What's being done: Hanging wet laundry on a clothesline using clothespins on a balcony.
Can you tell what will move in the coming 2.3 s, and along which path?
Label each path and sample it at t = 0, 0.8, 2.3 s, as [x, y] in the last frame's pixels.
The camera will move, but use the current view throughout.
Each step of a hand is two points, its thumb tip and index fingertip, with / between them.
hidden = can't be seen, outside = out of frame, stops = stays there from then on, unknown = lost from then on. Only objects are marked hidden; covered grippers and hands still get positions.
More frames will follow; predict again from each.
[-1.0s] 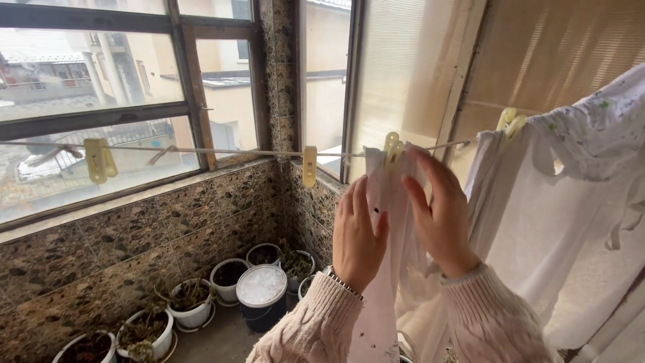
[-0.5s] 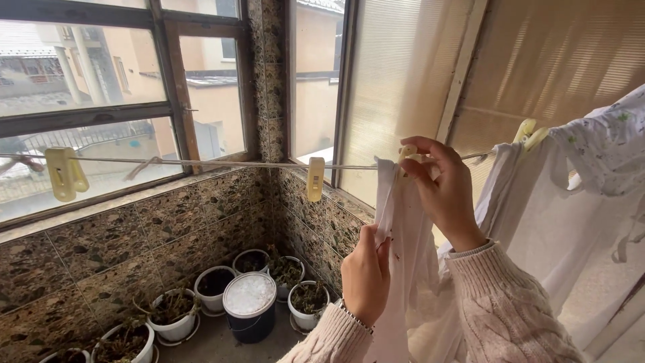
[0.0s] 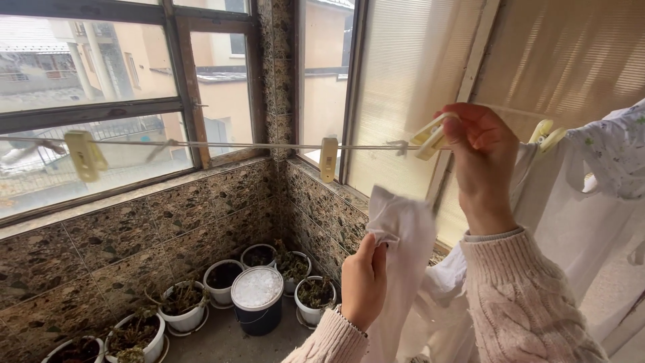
pale pink printed shirt: [401, 277] [389, 351] outside
yellow plastic clothespin: [431, 136] [396, 152] [396, 152]
left hand: [381, 244]/[384, 252] [382, 291]/[394, 287] outside
right hand: [443, 117]/[447, 109] [372, 290]/[356, 252] outside

